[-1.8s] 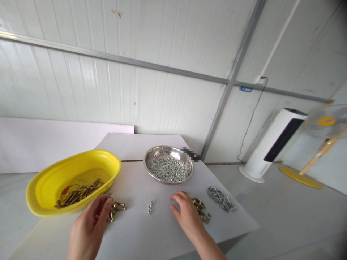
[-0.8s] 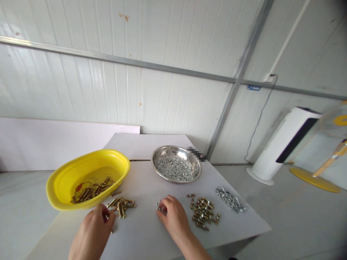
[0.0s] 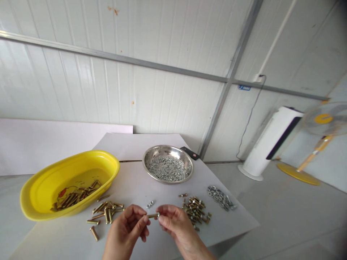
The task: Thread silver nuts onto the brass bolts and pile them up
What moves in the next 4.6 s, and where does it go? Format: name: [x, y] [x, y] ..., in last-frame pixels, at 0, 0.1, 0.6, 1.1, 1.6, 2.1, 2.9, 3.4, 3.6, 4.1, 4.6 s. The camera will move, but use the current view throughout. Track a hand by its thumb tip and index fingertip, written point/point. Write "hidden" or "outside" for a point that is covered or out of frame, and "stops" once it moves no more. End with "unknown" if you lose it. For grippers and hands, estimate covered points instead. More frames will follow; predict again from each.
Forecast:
brass bolt: [152, 216] [154, 217] [164, 216] [167, 223] [164, 216] [166, 219] [167, 220] [163, 215] [163, 215] [161, 214] [162, 217]
silver nut: [158, 215] [160, 216] [170, 216] [170, 215] [169, 215] [172, 219] [173, 221] [167, 214] stops
left hand: [150, 216]/[145, 218] [153, 216]/[148, 218] [162, 215]/[158, 220] [170, 223]/[163, 226] [165, 217]/[159, 219] [166, 219]/[160, 222] [166, 219]/[160, 221] [162, 214]/[158, 217] stops
right hand: [159, 219]/[157, 211] [161, 220]/[160, 212] [172, 219]/[168, 214] [170, 213]/[171, 222] [169, 215]/[167, 211] [175, 207]/[168, 229] [173, 208]/[174, 234] [166, 216]/[164, 210] [167, 213]/[165, 219] [168, 214]/[167, 208] [166, 215]/[167, 224]

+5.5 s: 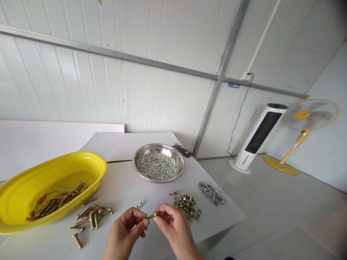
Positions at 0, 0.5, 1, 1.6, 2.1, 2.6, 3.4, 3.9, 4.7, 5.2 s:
brass bolt: [151, 216] [152, 222] [148, 216] [152, 222] [151, 216] [152, 220] [151, 216] [154, 223] [153, 217] [154, 218]
left hand: [150, 220]/[146, 221] [149, 223]/[149, 224] [148, 219]/[145, 218] [152, 224]/[150, 223] [149, 218]/[147, 218] [152, 221]/[149, 220] [149, 216]/[148, 218] [155, 224]/[153, 223] [151, 218]/[150, 219] [152, 219]/[150, 220]
right hand: [155, 218]/[154, 212] [156, 211]/[157, 232] [157, 221]/[155, 209] [157, 211]/[158, 232] [157, 224]/[154, 212] [155, 214]/[156, 229] [158, 219]/[153, 214] [157, 212]/[161, 241] [154, 219]/[153, 218] [160, 211]/[158, 226]

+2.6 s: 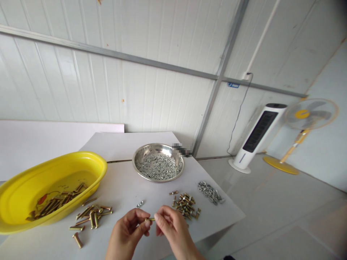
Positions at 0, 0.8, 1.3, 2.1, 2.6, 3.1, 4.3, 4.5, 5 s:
silver nut: [154, 214] [154, 214] [154, 215] [153, 215] [155, 217] [153, 216] [153, 216] [153, 216] [154, 221]
right hand: [155, 214]/[156, 228] [157, 218]/[153, 213] [157, 211]/[161, 240] [154, 218]/[153, 218] [159, 210]/[157, 225] [159, 220]/[152, 216] [159, 223]/[152, 215] [157, 221]/[151, 215] [156, 211]/[155, 235]

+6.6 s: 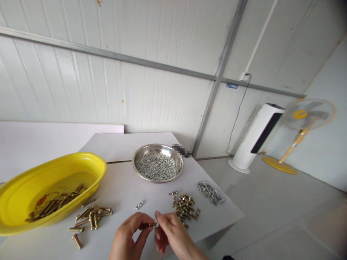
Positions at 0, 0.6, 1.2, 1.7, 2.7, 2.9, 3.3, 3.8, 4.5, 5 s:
brass bolt: [153, 225] [171, 201] [178, 199] hidden hidden hidden hidden hidden hidden hidden
silver nut: [156, 225] [171, 201] hidden hidden hidden hidden hidden hidden hidden hidden
brass bolt: [77, 241] [77, 241] [77, 241] [77, 241] [73, 244] [75, 245] [84, 233] [121, 219] [145, 215] [150, 216]
silver nut: [142, 203] [142, 203] [142, 203] [142, 203] [140, 203] [140, 205] [141, 207] [134, 218] [151, 214] [156, 215]
left hand: [151, 226]/[154, 227] [141, 212]/[140, 212] [136, 212]/[135, 212] [120, 211]/[120, 209] [64, 243]/[83, 234] [63, 243]/[80, 239] [76, 232]/[88, 228] [119, 220]/[122, 216] [142, 219]/[142, 216] [146, 212]/[146, 231]
right hand: [157, 210]/[156, 239] [171, 203]/[168, 201] [177, 199]/[172, 198] [163, 204]/[156, 201] [144, 207]/[138, 202] [143, 207]/[139, 205] [145, 209]/[143, 207] [136, 219]/[135, 214] [150, 218]/[150, 211] [155, 219]/[155, 213]

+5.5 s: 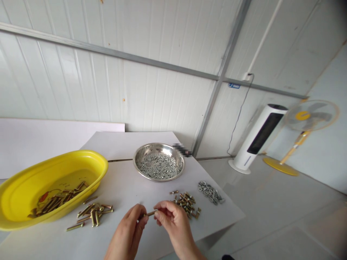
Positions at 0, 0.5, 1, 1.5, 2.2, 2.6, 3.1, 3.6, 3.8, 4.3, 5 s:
silver nut: [156, 211] [159, 220] [155, 210] [154, 211] [153, 212] [158, 220] [152, 214] [157, 218] [151, 212] [153, 213] [154, 211]
left hand: [148, 215]/[147, 226] [149, 219]/[150, 225] [147, 211]/[145, 223] [150, 217]/[148, 232] [144, 210]/[144, 229] [150, 213]/[148, 232] [145, 208]/[144, 228] [150, 212]/[149, 231] [144, 207]/[143, 226] [147, 210]/[145, 228] [149, 213]/[148, 227]
right hand: [154, 212]/[154, 210] [161, 204]/[158, 235] [154, 214]/[153, 207] [159, 206]/[161, 234] [151, 216]/[151, 210] [158, 207]/[159, 237] [153, 218]/[150, 212] [161, 205]/[157, 230] [155, 212]/[153, 206] [153, 214]/[152, 213] [157, 208]/[154, 214]

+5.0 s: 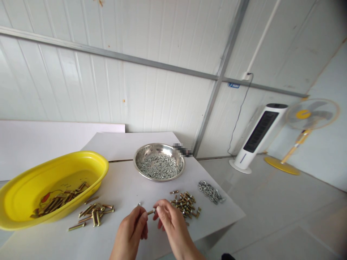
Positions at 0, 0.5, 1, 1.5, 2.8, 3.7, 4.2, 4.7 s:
right hand: [157, 208]/[155, 214] [153, 217]/[152, 214] [159, 205]/[155, 222] [152, 217]/[150, 212] [154, 211]/[153, 213] [158, 215]/[151, 210] [157, 207]/[157, 229] [156, 214]/[153, 205]

